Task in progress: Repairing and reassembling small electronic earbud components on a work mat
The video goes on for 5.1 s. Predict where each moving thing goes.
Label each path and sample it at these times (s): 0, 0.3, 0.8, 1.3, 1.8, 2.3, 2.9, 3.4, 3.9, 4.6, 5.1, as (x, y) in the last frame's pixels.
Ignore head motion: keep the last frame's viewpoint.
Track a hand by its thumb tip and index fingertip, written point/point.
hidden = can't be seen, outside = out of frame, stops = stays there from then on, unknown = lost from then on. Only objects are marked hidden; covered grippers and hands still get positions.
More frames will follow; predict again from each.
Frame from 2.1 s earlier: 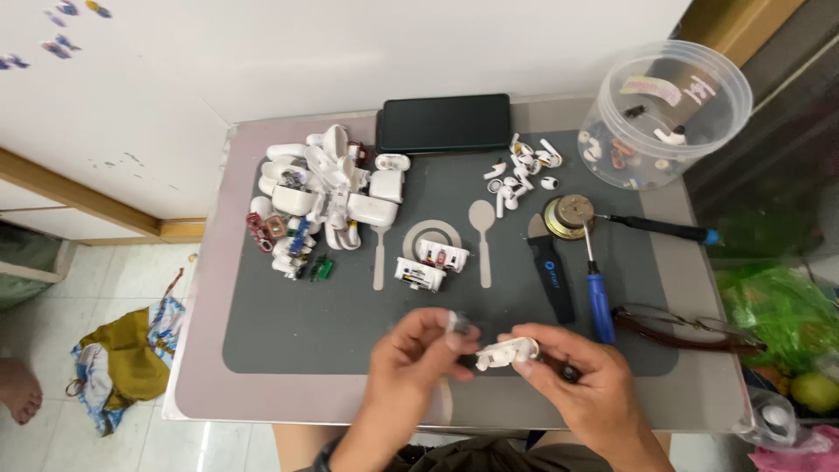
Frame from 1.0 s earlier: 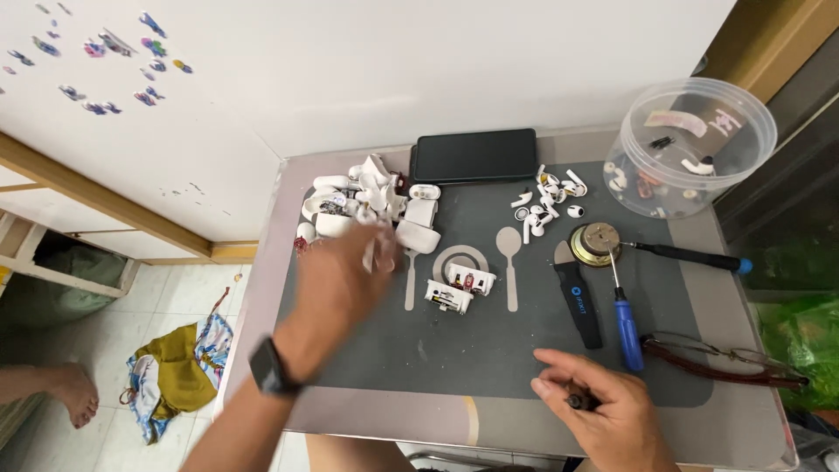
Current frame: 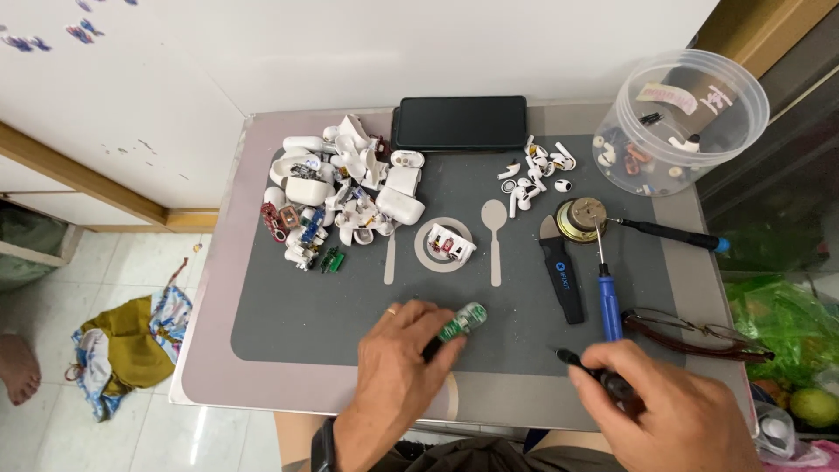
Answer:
white earbud case insert with green circuit board: (460, 323) (469, 345) (472, 351) (470, 348) (472, 348) (469, 349) (473, 348) (472, 348) (467, 351) (475, 345) (475, 345)
black precision screwdriver: (600, 376) (589, 339) (545, 349) (545, 352) (546, 352) (542, 337) hidden hidden hidden hidden hidden
left hand: (462, 336)/(455, 316) (464, 357)/(462, 339) (464, 362)/(466, 342) (465, 358)/(466, 340) (467, 359)/(466, 341) (466, 360)/(466, 344) (467, 365)/(460, 344) (466, 364)/(459, 343) (467, 361)/(465, 336) stops
right hand: (580, 376)/(590, 374) (567, 340)/(578, 285) (534, 339)/(553, 315) (531, 341)/(551, 319) (531, 341)/(548, 319) (517, 323)/(533, 302) (490, 325)/(454, 297) (477, 321)/(458, 298) (481, 346)/(432, 301) (491, 332)/(446, 293) (496, 317)/(456, 291)

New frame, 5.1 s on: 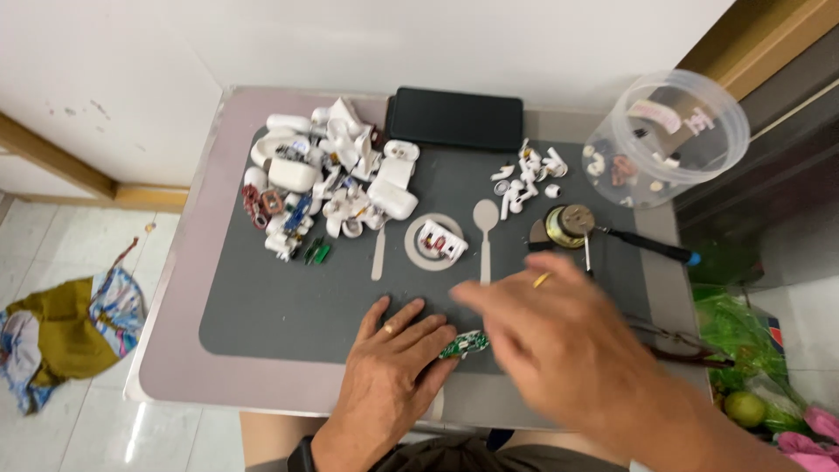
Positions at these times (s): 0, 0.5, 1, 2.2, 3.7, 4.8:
white earbud case insert with green circuit board: (464, 345) (450, 347) (448, 352) (464, 346) (461, 348) (450, 352)
right hand: (496, 318)/(459, 290) (483, 315)/(465, 296) (471, 326)/(453, 302) (485, 326)/(458, 296) (473, 337)/(456, 297) (476, 343)/(436, 301)

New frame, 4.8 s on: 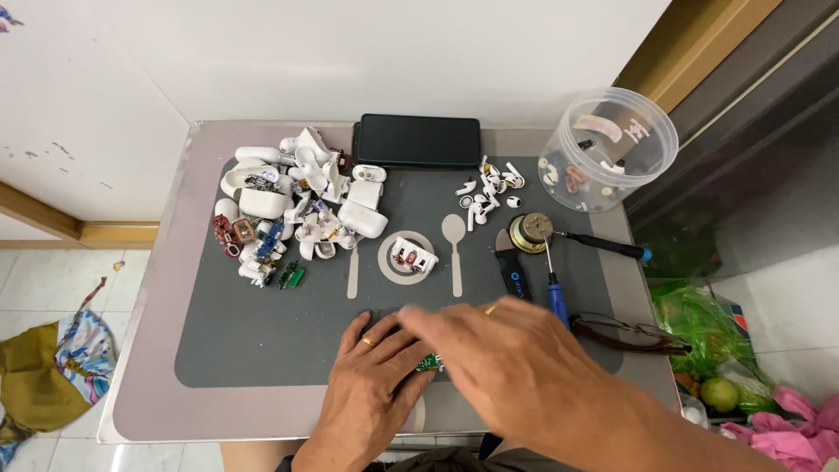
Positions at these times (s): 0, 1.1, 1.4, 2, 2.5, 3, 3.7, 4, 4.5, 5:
white earbud case insert with green circuit board: (429, 363) (441, 357) (445, 356) (444, 357) (439, 357) (433, 360) stops
black precision screwdriver: hidden (472, 334) (466, 339) (476, 339) (505, 340) (538, 354) (532, 355) (529, 353) (496, 360) (447, 362)
left hand: (430, 368)/(434, 343) (429, 370)/(430, 347) (430, 371)/(431, 347) (430, 371)/(431, 347) (448, 366)/(443, 339) (434, 308)/(423, 317) (563, 209)/(532, 223) (540, 194)/(501, 209) (428, 385)/(410, 337) (419, 379)/(411, 356)
right hand: (447, 350)/(406, 313) (445, 333)/(435, 291) (463, 330)/(435, 286) (476, 342)/(437, 291) (501, 342)/(486, 287) (553, 349)/(559, 327) (546, 355)/(549, 336) (543, 355)/(550, 334) (507, 347)/(512, 319) (456, 356)/(450, 325)

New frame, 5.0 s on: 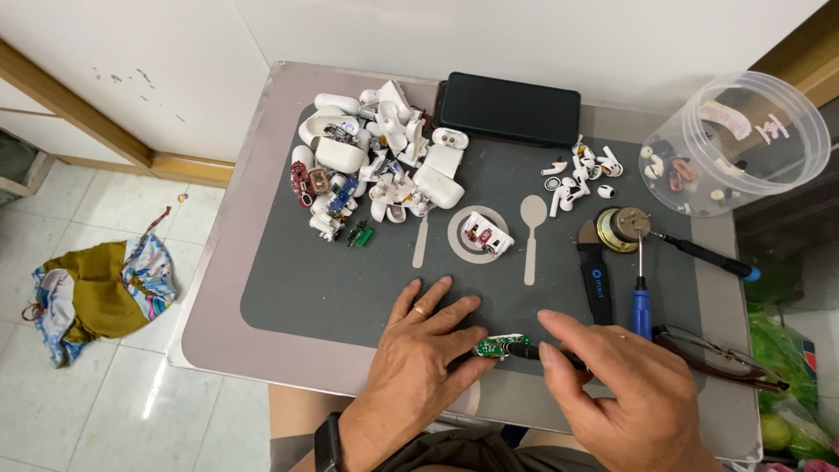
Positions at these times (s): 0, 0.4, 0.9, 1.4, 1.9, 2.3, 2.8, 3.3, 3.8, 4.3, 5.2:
right hand: (547, 348)/(549, 314) (550, 340)/(548, 315) (546, 345)/(544, 317) (546, 343)/(540, 320) (498, 342)/(494, 331) (498, 349)/(448, 308) (481, 341)/(470, 312) (481, 350)/(463, 313) (496, 350)/(457, 336) (498, 338)/(466, 323) (513, 348)/(468, 319)

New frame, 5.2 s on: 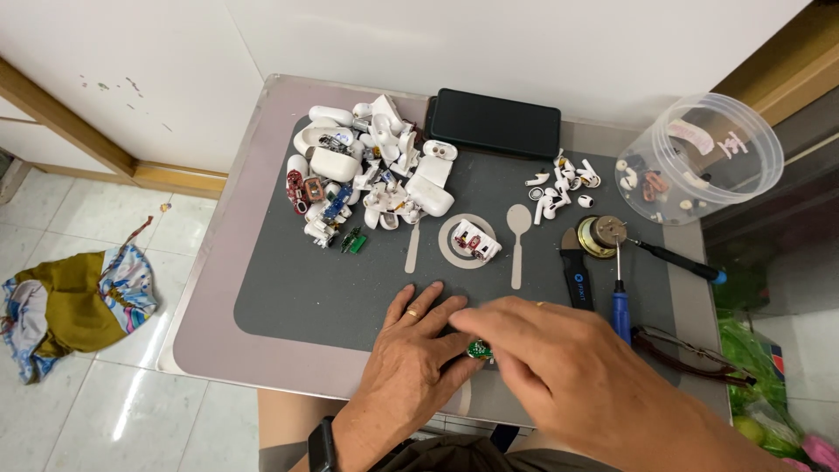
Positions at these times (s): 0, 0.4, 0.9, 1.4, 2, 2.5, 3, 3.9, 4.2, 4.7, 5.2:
black precision screwdriver: hidden hidden hidden hidden hidden hidden hidden (515, 348) (552, 356) (579, 372) (580, 372)
left hand: (475, 359)/(474, 336) (475, 360)/(473, 339) (474, 360)/(474, 339) (476, 361)/(473, 340) (474, 359)/(471, 343) (473, 362)/(475, 336) (474, 361)/(475, 339) (467, 360)/(467, 333) (459, 346)/(461, 340) (621, 249)/(611, 253) (646, 215)/(622, 221)
right hand: (496, 347)/(454, 319) (485, 351)/(447, 310) (495, 356)/(449, 316) (482, 343)/(462, 326) (491, 353)/(453, 312) (495, 349)/(451, 307) (499, 347)/(456, 303) (519, 360)/(491, 306) (533, 362)/(531, 316) (603, 362)/(603, 347) (594, 361)/(596, 344)

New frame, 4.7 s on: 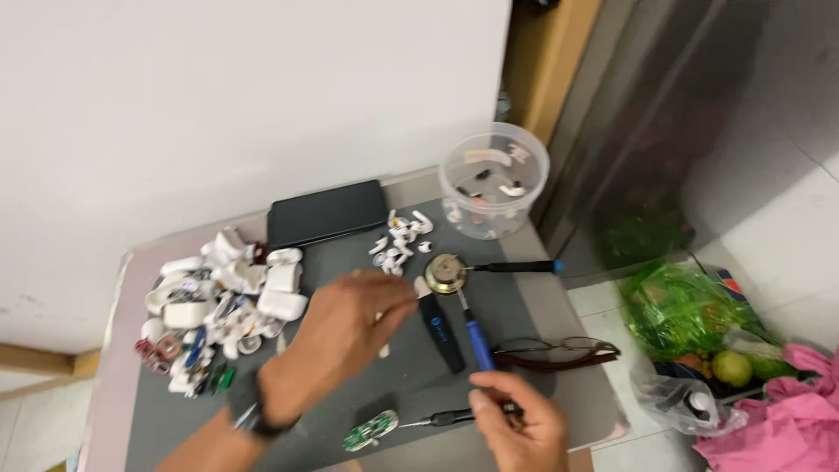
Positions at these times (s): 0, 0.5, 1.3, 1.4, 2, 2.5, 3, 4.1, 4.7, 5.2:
white earbud case insert with green circuit board: (371, 430) (371, 430) (375, 429) (369, 425) (380, 426) (388, 416) (385, 412) (386, 416) (382, 415) (349, 395)
black precision screwdriver: (456, 417) (460, 416) (469, 374) (471, 377) (413, 417) (434, 401) (416, 405) (416, 404) (416, 395) (423, 405)
left hand: (412, 303)/(412, 307) (456, 249)/(442, 261) (366, 443)/(358, 415) (358, 441)/(351, 419) (353, 448)/(359, 442) (330, 424)/(354, 428) (369, 436)/(343, 446) (375, 440)/(367, 394) (350, 435)/(342, 405) (334, 409)/(318, 398)
right hand: (474, 397)/(472, 382) (470, 398)/(468, 379) (498, 382)/(476, 363) (484, 393)/(472, 354) (382, 434)/(387, 458) (400, 421)/(384, 407) (391, 427)/(389, 444) (395, 426)/(392, 443) (399, 421)/(389, 429) (399, 429)/(392, 396)

